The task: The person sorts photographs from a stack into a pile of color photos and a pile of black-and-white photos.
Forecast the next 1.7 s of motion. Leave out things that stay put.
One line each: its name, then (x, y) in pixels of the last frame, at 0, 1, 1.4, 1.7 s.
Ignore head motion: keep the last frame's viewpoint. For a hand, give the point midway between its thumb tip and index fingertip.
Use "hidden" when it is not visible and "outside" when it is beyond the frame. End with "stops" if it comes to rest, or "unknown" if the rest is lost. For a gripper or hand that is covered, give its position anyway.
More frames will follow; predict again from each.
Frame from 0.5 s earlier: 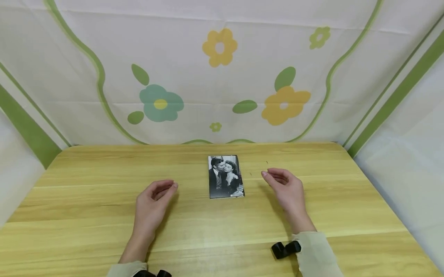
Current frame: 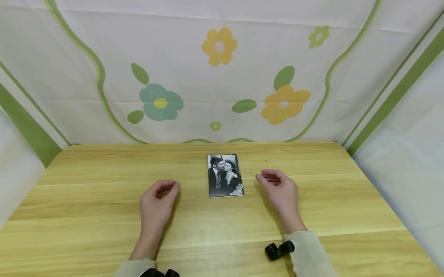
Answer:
left hand: (177, 185) (211, 186) (211, 184) (210, 181)
right hand: (260, 174) (234, 179) stops

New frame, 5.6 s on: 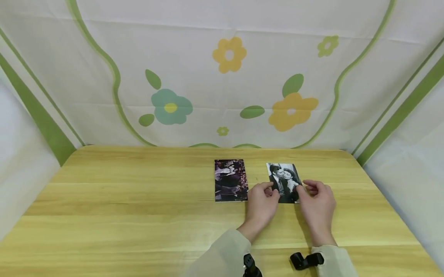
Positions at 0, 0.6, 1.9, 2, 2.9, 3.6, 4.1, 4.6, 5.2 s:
dark purple floral color photo: (231, 180) (231, 180) (231, 180) (231, 180) (231, 180) (232, 180) (231, 179) (231, 176) (202, 172)
left hand: (277, 189) (239, 174) (215, 191) (215, 191) (217, 191) (218, 190) (217, 189) (215, 186) (185, 181)
right hand: (303, 185) (282, 178) (248, 186) (247, 186) (245, 187) (244, 187) (244, 186) (243, 185) (216, 183)

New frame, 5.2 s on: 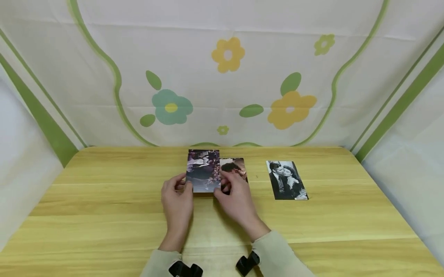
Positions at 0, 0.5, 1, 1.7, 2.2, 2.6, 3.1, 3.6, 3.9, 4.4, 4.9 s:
dark purple floral color photo: (203, 170) (178, 173) (178, 177) stops
left hand: (186, 180) (161, 182) (161, 186) (160, 186) (160, 187) (160, 187) (159, 186) (192, 181) (217, 188) stops
right hand: (217, 181) (191, 185) (191, 188) (189, 188) (188, 189) (188, 190) (212, 181) (251, 176) (249, 178) (244, 182) (243, 182)

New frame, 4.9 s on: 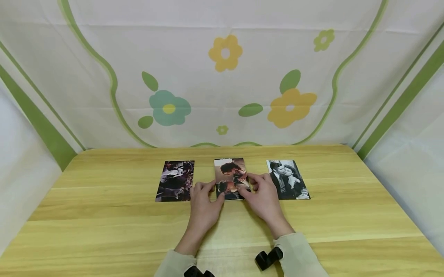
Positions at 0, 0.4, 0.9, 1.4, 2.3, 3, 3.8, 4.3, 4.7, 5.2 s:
warm pink-toned color couple photo: (231, 178) (232, 177) (232, 176) (232, 175) (232, 175) (231, 176) (231, 176) (210, 172) (182, 174) (175, 177)
left hand: (220, 189) (220, 188) (220, 187) (218, 186) (218, 186) (217, 187) (217, 186) (193, 181) (166, 179) (157, 184)
right hand: (244, 182) (244, 182) (244, 181) (243, 180) (244, 180) (244, 180) (244, 180) (222, 179) (196, 184) (186, 187)

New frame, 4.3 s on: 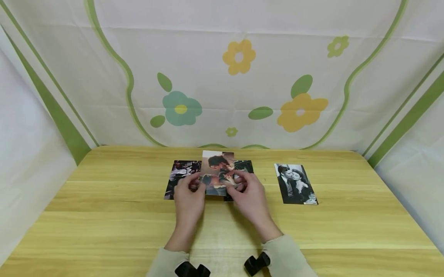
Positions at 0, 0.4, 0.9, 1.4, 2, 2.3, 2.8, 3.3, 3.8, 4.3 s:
warm pink-toned color couple photo: (218, 172) (191, 173) (184, 176) stops
left hand: (202, 180) (176, 177) (167, 181) (168, 183) (167, 183) (171, 175) (215, 183) (225, 188) stops
right hand: (230, 180) (204, 183) (195, 186) (194, 187) (193, 187) (206, 178) (251, 175) (257, 178) (255, 183) (252, 185)

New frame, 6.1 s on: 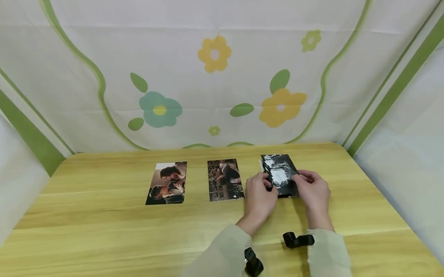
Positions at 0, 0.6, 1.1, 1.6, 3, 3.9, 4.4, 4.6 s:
left hand: (273, 183) (270, 187) (270, 187) (246, 184) (212, 190) stops
right hand: (296, 175) (294, 180) (293, 168) (254, 172) (238, 185) stops

